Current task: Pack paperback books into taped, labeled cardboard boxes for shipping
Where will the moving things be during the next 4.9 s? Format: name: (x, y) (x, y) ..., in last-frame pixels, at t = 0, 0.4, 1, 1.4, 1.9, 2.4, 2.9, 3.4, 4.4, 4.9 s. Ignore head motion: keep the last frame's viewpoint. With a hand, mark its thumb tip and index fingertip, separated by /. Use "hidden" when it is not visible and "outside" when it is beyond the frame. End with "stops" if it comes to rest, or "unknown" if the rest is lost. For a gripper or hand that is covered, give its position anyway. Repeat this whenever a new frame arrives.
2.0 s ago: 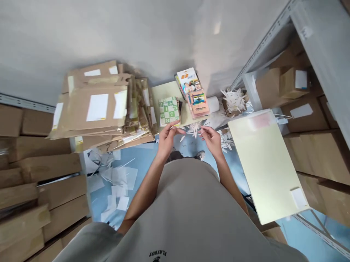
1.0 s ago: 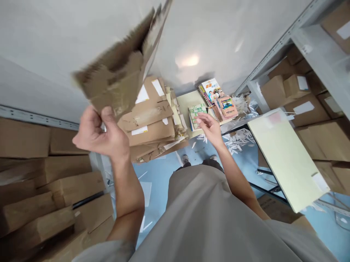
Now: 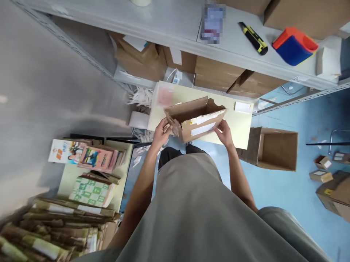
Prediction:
small brown cardboard box with white labels: (195, 120) (200, 110) (202, 112) (200, 116) (201, 117) (200, 116) (200, 114) (200, 115) (189, 117) (189, 117)
left hand: (174, 126)/(171, 118) (187, 114)/(186, 112) (183, 114)/(183, 112) (186, 116)/(180, 112) (184, 120)/(183, 115) (184, 118)/(185, 114) (186, 117)/(185, 111) (185, 115)/(184, 113) (213, 78)/(225, 66) (252, 54)/(276, 39)
right hand: (212, 126)/(216, 121) (209, 120)/(213, 113) (220, 108)/(215, 110) (214, 114)/(217, 114) (215, 118)/(215, 119) (215, 119)/(213, 115) (216, 117)/(214, 110) (215, 115)/(212, 115) (244, 83)/(239, 77) (287, 42)/(293, 42)

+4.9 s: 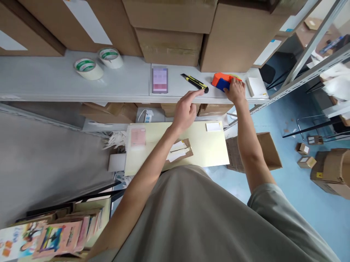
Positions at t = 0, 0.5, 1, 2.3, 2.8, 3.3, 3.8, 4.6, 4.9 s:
small brown cardboard box with white labels: (179, 151) (179, 151) (179, 151) (179, 151) (179, 151) (157, 156) (162, 153) (170, 149) (167, 149)
orange and blue tape dispenser: (225, 82) (186, 128) (169, 149) (170, 153) (169, 153) (166, 154) (164, 154) (185, 148) (181, 149)
left hand: (192, 102)/(205, 91) (185, 142)/(181, 138) (148, 152)/(156, 148) (144, 158)/(148, 161) (150, 155)/(155, 159) (159, 157)/(153, 150) unknown
right hand: (222, 81)/(227, 78) (185, 137)/(189, 133) (171, 156)/(175, 150) (163, 159)/(182, 152) (162, 159)/(178, 153) (160, 159)/(174, 153) (159, 161)/(173, 152) (181, 150)/(189, 149) (180, 150)/(191, 151)

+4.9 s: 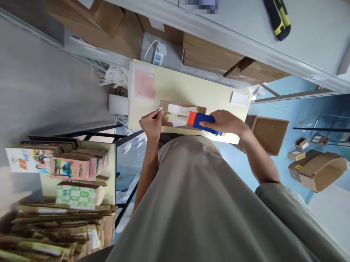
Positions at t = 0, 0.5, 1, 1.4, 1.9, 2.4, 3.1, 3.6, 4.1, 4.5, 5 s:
small brown cardboard box with white labels: (183, 116) (184, 114) (184, 115) (197, 120) (197, 120) (186, 115) (191, 106) (188, 104) (188, 102) (190, 103) (195, 109)
orange and blue tape dispenser: (202, 122) (223, 123) (218, 118) (298, 52) (309, 21) (315, 22) stops
left hand: (161, 110)/(161, 108) (163, 109)/(163, 108) (165, 107)/(161, 101) (287, 92)/(314, 64) (259, 91)/(277, 65) unknown
right hand: (201, 124)/(213, 128) (221, 124)/(228, 127) (219, 121)/(225, 123) (291, 72)/(300, 64) (309, 35)/(330, 15) (199, 116)/(200, 114) (210, 124)/(204, 120) (211, 112)/(209, 105) (208, 107)/(207, 111) (210, 106)/(213, 104) (141, 94)/(150, 91)

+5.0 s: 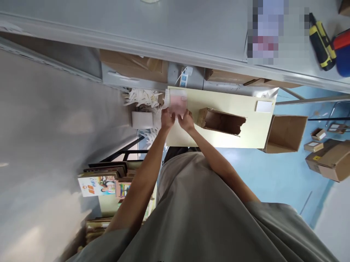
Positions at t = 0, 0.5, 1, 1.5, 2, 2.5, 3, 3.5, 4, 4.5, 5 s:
small brown cardboard box with white labels: (222, 122) (222, 122) (222, 122) (212, 121) (212, 117) (214, 120) (216, 118) (214, 121) (215, 122) (218, 124) (218, 122)
pink paperback book wrapped in white foam: (178, 103) (173, 100) (198, 110) (212, 106) (205, 115) stops
left hand: (175, 111)/(173, 110) (170, 108)/(171, 111) (191, 124)/(189, 119) (221, 114)/(224, 111) (216, 124)/(219, 121) (215, 128)/(216, 121) (217, 132)/(214, 122) (211, 124)/(204, 109) (209, 124)/(207, 119) (212, 124)/(211, 122) (325, 87)/(334, 72)
right hand: (178, 115)/(183, 111) (176, 109)/(175, 106) (209, 128)/(206, 122) (229, 128)/(232, 121) (233, 127)/(235, 111) (238, 127)/(239, 113) (237, 125)/(233, 117) (234, 120)/(236, 111) (235, 124)/(231, 122) (238, 123)/(233, 124) outside

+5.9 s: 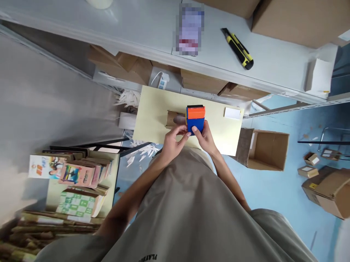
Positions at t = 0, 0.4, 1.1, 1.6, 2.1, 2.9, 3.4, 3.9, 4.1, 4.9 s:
small brown cardboard box with white labels: (178, 120) (178, 120) (178, 120) (178, 120) (178, 120) (181, 123) (185, 126) (186, 125) (187, 125) (191, 127)
orange and blue tape dispenser: (195, 119) (181, 129) (175, 131) (181, 122) (181, 121) (174, 124) (200, 128) (199, 126) (200, 127) (222, 132)
left hand: (191, 132)/(188, 131) (159, 114)/(170, 123) (159, 120)/(161, 123) (162, 115)/(162, 121) unknown
right hand: (194, 127)/(194, 123) (178, 137)/(183, 132) (165, 133)/(180, 132) (168, 124)/(184, 124) (168, 123)/(183, 122) (162, 127)/(178, 123) (188, 131)/(202, 129) (188, 131)/(201, 125) (189, 131)/(200, 124) (219, 134)/(225, 132)

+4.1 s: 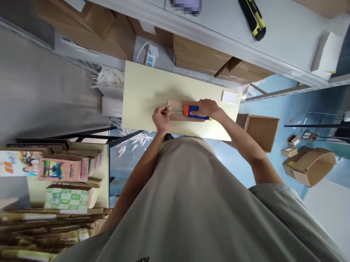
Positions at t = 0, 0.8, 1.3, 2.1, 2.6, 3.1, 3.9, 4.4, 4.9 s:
small brown cardboard box with white labels: (183, 110) (187, 112) (188, 112) (197, 112) (197, 112) (190, 110) (200, 106) (199, 110) (198, 108)
orange and blue tape dispenser: (197, 112) (220, 117) (213, 116) (283, 58) (286, 20) (285, 30) stops
left hand: (170, 106)/(167, 110) (170, 107)/(168, 109) (170, 107)/(169, 110) (263, 86)/(274, 65) (229, 95)/(232, 79) (187, 111)/(171, 106) (180, 115)/(182, 111) (176, 119)/(179, 113) (221, 105)/(222, 100)
right hand: (186, 116)/(198, 109) (217, 119)/(223, 117) (213, 119)/(218, 117) (274, 67)/(275, 67) (277, 38)/(293, 20) (198, 113)/(204, 113) (214, 122)/(210, 119) (215, 123)/(212, 118) (235, 102)/(233, 102)

